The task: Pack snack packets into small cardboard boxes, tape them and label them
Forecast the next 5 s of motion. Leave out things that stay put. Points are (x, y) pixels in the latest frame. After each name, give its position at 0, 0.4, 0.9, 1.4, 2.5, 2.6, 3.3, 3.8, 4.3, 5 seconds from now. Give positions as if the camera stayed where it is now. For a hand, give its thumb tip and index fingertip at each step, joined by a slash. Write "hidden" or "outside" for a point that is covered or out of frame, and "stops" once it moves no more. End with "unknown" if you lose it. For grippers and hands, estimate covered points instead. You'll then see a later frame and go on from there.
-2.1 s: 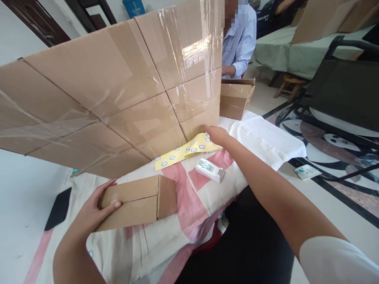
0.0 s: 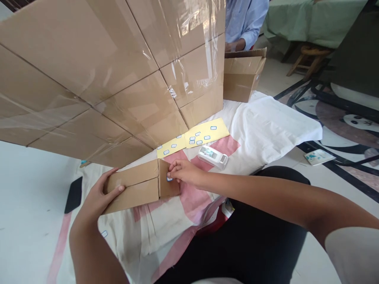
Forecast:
small cardboard box: (142, 185) (141, 185) (141, 185) (142, 185) (141, 184) (142, 185) (143, 183) (143, 183) (143, 184) (146, 194)
blue-edged white label: (169, 177) (169, 178) (169, 176) (169, 177) (169, 175) (169, 175) (169, 178) (169, 176) (168, 177) (170, 193)
right hand: (166, 176)/(171, 171) (166, 176)/(171, 172) (164, 182)/(170, 172) (164, 177)/(171, 172) (165, 182)/(171, 172) (164, 182)/(171, 171) (165, 182)/(182, 174) (167, 180)/(167, 163) (167, 176)/(170, 165) (171, 194)/(165, 175)

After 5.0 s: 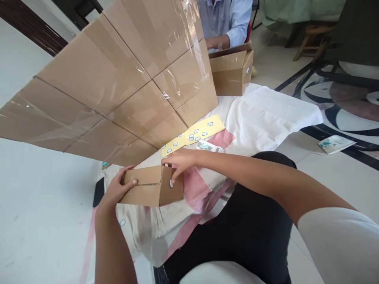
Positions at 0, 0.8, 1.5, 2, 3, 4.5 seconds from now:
small cardboard box: (152, 185) (149, 182) (149, 182) (146, 183) (146, 187) (140, 197)
blue-edged white label: (172, 183) (173, 177) (173, 176) (173, 175) (171, 178) hidden
left hand: (137, 178)/(134, 167) (114, 175)/(123, 171) (124, 195)/(127, 191) (120, 190)/(109, 182) (123, 195)/(116, 197) (127, 199)/(111, 195)
right hand: (172, 184)/(167, 168) (173, 181)/(170, 169) (173, 180)/(172, 168) (172, 180)/(174, 168) (170, 181)/(169, 171) (166, 220)/(149, 177)

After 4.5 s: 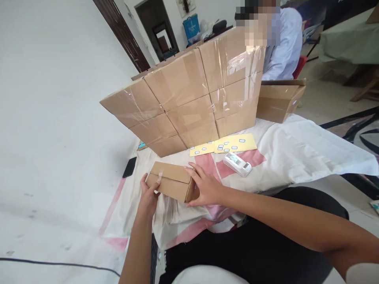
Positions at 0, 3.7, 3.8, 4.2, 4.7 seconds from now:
small cardboard box: (172, 181) (179, 176) (179, 176) (184, 174) (182, 173)
blue snack packet: hidden (121, 164) (102, 167) (172, 175) (172, 175)
left hand: (160, 180)/(147, 172) (123, 174)/(117, 178) (110, 177)/(101, 176) (164, 187)/(168, 182) (174, 186)/(181, 176)
right hand: (188, 208)/(184, 168) (188, 219)/(190, 222) (185, 222)/(189, 224) (182, 221)/(188, 221) (203, 163)/(199, 152)

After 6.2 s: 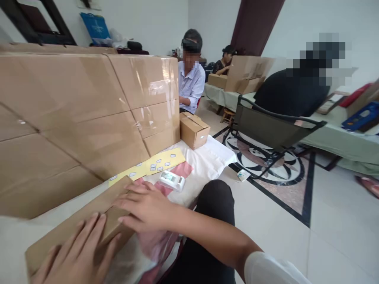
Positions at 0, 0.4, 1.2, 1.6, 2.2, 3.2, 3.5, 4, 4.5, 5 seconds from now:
small cardboard box: (86, 233) (90, 212) stops
right hand: (118, 221)/(114, 203) (150, 160)/(147, 157) (174, 168)/(173, 171) (171, 169)/(172, 171) (177, 164)/(183, 169) (183, 181)/(184, 186) (181, 181)/(186, 186) (181, 182)/(190, 183) (178, 180)/(191, 181) (182, 181)/(193, 180)

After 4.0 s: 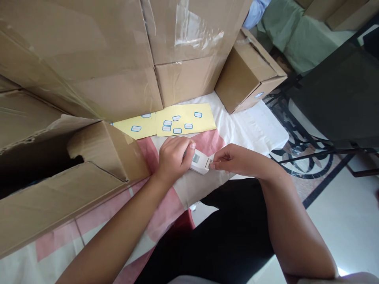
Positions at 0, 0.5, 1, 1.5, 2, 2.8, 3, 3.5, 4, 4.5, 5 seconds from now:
small cardboard box: (68, 178) (68, 178) (68, 178) (68, 178) (68, 178) (68, 178) (68, 178) (68, 178) (60, 184) (68, 182) (62, 181)
white tape dispenser: (198, 161) (198, 161) (198, 160) (199, 161) (199, 161) (191, 166) stops
strip of clear tape: hidden hidden hidden (211, 164) (213, 163) (181, 169) (154, 229) hidden outside (3, 188) (21, 174)
left hand: (192, 145)/(193, 152) (192, 144)/(192, 152) (192, 144)/(192, 152) (192, 144)/(193, 152) (192, 144)/(192, 152) (183, 178)/(184, 170) (148, 234)/(155, 236) unknown
right hand: (210, 167)/(224, 173) (206, 162)/(226, 169) (211, 165)/(229, 169) (216, 167)/(213, 173) (215, 168)/(214, 173) (183, 179)/(183, 182) (158, 231)/(159, 239) (42, 224)/(31, 163) (40, 196)/(30, 160) (40, 191)/(33, 158) (37, 198)/(23, 171)

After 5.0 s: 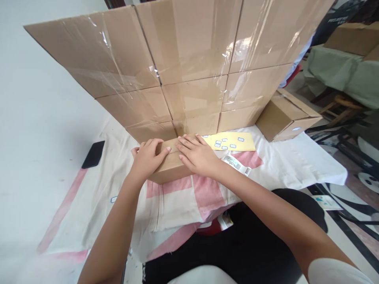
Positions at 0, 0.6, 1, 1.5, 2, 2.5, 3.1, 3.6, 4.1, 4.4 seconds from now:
blue-edged white label: hidden hidden hidden hidden hidden hidden (217, 145) (215, 142) (217, 140) (208, 150)
right hand: (179, 157)/(174, 148) (240, 148)/(233, 141) (242, 145)/(240, 139) (242, 146)/(237, 139) (238, 145)/(234, 138) (219, 145)/(213, 142) (221, 149)/(214, 147) (217, 144)/(216, 147) (219, 145)/(219, 143) (209, 154)/(211, 151)

